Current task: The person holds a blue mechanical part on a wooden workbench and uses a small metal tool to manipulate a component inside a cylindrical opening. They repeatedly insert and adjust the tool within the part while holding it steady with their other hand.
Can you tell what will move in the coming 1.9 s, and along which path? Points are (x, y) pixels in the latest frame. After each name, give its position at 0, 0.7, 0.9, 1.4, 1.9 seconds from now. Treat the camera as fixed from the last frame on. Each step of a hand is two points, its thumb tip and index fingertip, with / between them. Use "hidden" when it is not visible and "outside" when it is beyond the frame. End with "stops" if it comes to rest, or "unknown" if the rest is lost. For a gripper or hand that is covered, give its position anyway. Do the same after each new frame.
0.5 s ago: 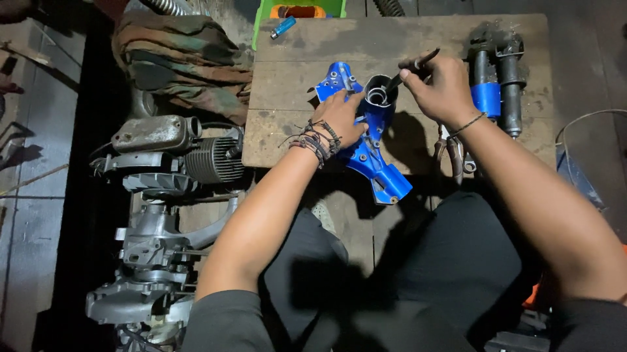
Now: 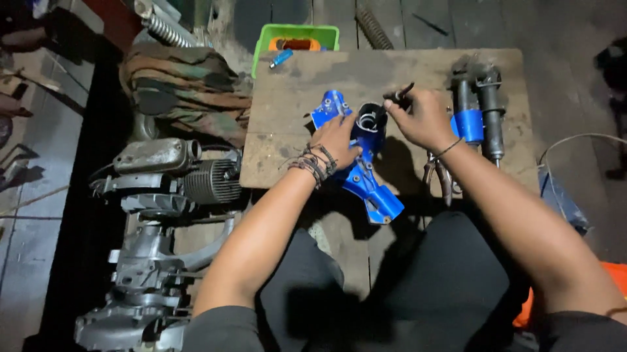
small dark metal pliers: (397, 98) (385, 99) (385, 98) (386, 102) (383, 106)
left hand: (360, 148)/(353, 113) (358, 151)/(350, 118) (357, 150)/(350, 118) (353, 154)/(349, 125) (356, 155)/(356, 126)
right hand: (392, 99)/(402, 110) (380, 103)/(387, 106) (381, 104)/(388, 104) (378, 111)/(386, 112) (379, 109)/(384, 108)

